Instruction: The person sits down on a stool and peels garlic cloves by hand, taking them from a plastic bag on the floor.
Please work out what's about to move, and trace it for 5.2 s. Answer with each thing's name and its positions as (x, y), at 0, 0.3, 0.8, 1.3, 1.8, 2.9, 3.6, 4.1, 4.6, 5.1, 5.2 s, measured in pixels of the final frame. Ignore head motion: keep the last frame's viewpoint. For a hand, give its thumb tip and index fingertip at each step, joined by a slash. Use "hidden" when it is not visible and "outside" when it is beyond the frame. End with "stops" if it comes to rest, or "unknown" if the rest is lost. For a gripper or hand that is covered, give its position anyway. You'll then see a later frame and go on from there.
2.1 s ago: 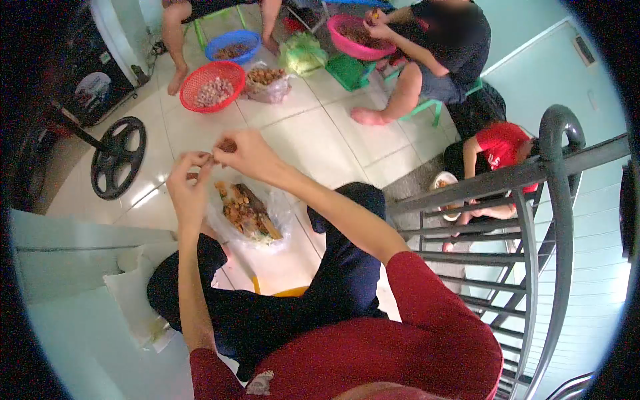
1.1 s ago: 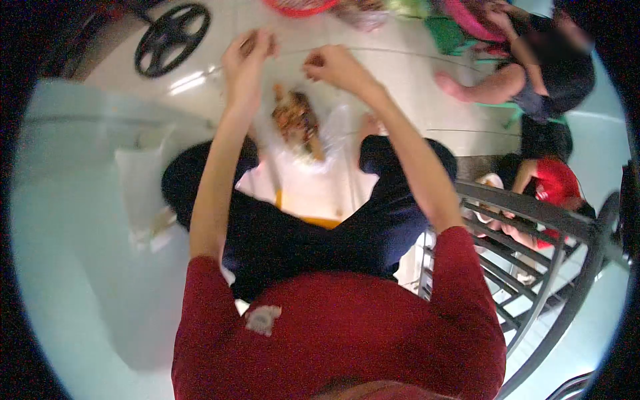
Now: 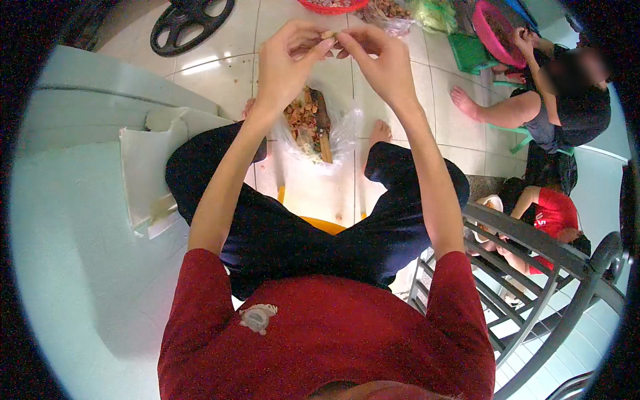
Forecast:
small garlic clove: (332, 37) (328, 35) (328, 35) (330, 37) (341, 32) (273, 7) (349, 178) (327, 231) (327, 216) hidden hidden
left hand: (330, 42)/(325, 32) (329, 39)/(323, 31) (328, 40)/(324, 35) (329, 42)/(327, 38) (339, 41)/(337, 32) (266, 10)/(270, 5) (346, 189)/(341, 179) (329, 235)/(324, 224) (315, 229)/(304, 213) (261, 189)/(243, 184) (251, 190)/(233, 187)
right hand: (341, 40)/(340, 40) (341, 35)/(340, 33) (341, 36)/(339, 26) (343, 42)/(340, 38) (348, 40)/(349, 33) (322, 104)/(322, 97) (367, 176)/(360, 160) (329, 227)/(331, 219) (334, 217)/(328, 210) (371, 2)/(364, 4) (364, 36)/(356, 41)

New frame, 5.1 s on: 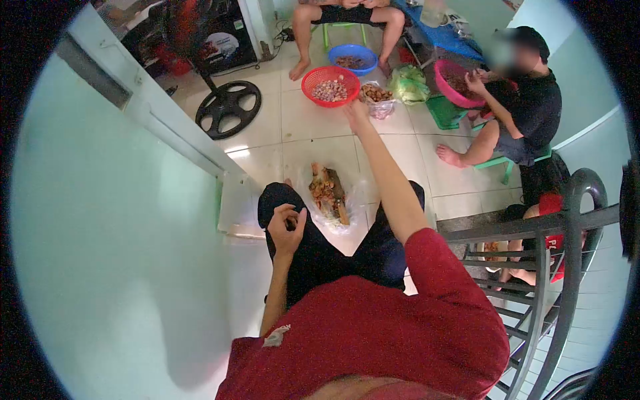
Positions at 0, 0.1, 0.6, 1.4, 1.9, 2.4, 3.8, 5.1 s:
brownish garlic bulb: hidden hidden hidden hidden hidden hidden (318, 195) (317, 170)
left hand: (301, 211)/(291, 207) (295, 212)/(285, 209) (274, 213)/(273, 214) (297, 220)/(293, 222) (283, 205)/(279, 209) (267, 212)/(263, 218) (257, 215)/(256, 221) (311, 173)/(308, 167)
right hand: (350, 100)/(346, 102) (349, 123)/(345, 127) (369, 276)/(361, 264) (362, 241)/(367, 239) (350, 226)/(352, 227) (328, 218)/(332, 219) (316, 197)/(318, 195) (329, 177)/(321, 171)

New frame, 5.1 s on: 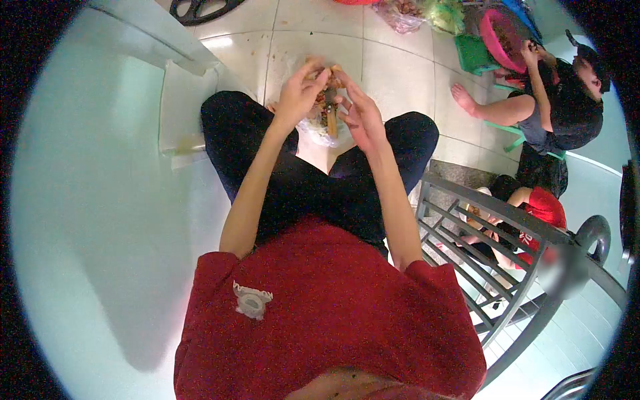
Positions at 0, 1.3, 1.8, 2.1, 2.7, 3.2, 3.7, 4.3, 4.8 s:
wooden-handled knife: (331, 103) (331, 103) (331, 103) (331, 103) (331, 103) (331, 97) (332, 92) (339, 90) (339, 96)
brownish garlic bulb: (333, 71) (357, 107) (325, 73) hidden hidden hidden hidden (306, 70) (312, 77)
left hand: (324, 74)/(318, 64) (349, 99)/(349, 93) (331, 77)/(323, 75) (389, 33)/(388, 23) (389, 34)/(391, 26) (402, 52)/(404, 43) (360, 13)/(364, 6) (309, 67)/(301, 67) (317, 75)/(310, 74)
right hand: (351, 87)/(338, 74) (359, 112)/(363, 103) (343, 102)/(347, 88) (323, 58)/(327, 49) (300, 64)/(301, 56) (322, 124)/(331, 112) (331, 101)/(340, 103) (335, 107)/(336, 122) (333, 111)/(334, 125)

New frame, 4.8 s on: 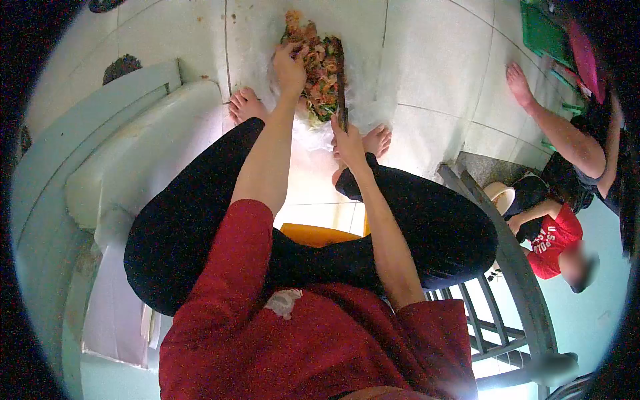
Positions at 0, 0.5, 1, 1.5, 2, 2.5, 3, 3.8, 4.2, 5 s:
wooden-handled knife: (341, 88) (336, 99) (315, 78) (316, 79) (318, 80) (317, 79) (318, 80) (316, 68) (323, 66) (315, 54)
right hand: (331, 117)/(333, 132) (326, 114)/(328, 125) (323, 104)/(321, 132) (326, 104)/(323, 130) (329, 103)/(323, 126) (328, 103)/(324, 128) (326, 103)/(328, 127) (322, 95)/(326, 97) (332, 87)/(327, 111) (317, 97)/(325, 72)

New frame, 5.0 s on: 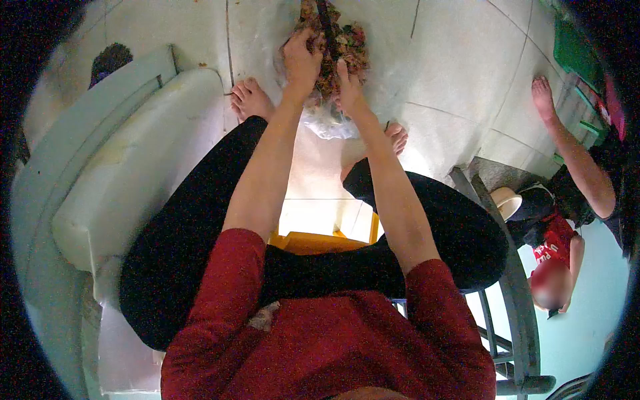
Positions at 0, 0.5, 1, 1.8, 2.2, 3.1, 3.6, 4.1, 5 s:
wooden-handled knife: (331, 42) (346, 56) (357, 45) stops
left hand: (318, 43)/(314, 33) (313, 49)/(312, 32) (326, 57)/(325, 39) outside (285, 381)/(253, 359) (224, 353)/(203, 328) (235, 346)/(214, 320) (215, 355)/(185, 335) (417, 301)/(426, 272)
right hand: (330, 91)/(341, 64) (349, 78)/(353, 88) (400, 206)/(407, 161) (467, 373)/(492, 365) (462, 289)/(478, 271) (437, 298)/(447, 291) (429, 297)/(441, 289) (428, 315)/(437, 307) (325, 69)/(334, 49)

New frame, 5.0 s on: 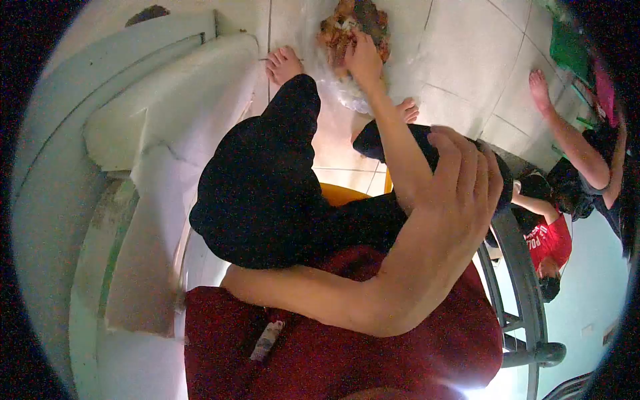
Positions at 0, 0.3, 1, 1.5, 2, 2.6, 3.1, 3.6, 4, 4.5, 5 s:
brownish garlic bulb: hidden hidden hidden hidden hidden (422, 88) (468, 149) (495, 183) (498, 197) (437, 260) (377, 237)
left hand: (442, 188)/(446, 155) (440, 175)/(443, 141) (452, 146)/(461, 116) (476, 193)/(488, 165) (450, 149)/(462, 129) (419, 111)/(435, 74) (460, 158)/(474, 133) (475, 149)/(483, 119) (430, 89)/(439, 54) (426, 268)/(438, 241) (375, 225)/(374, 197)
right hand: (347, 46)/(354, 31) (351, 42)/(354, 32) (340, 51)/(350, 40) (352, 50)/(365, 35) (357, 50)/(373, 36) (423, 89)/(448, 72) (468, 171)/(492, 123) (508, 201)/(527, 165) (506, 212)/(523, 181) (442, 280)/(451, 251) (387, 275)/(395, 241)

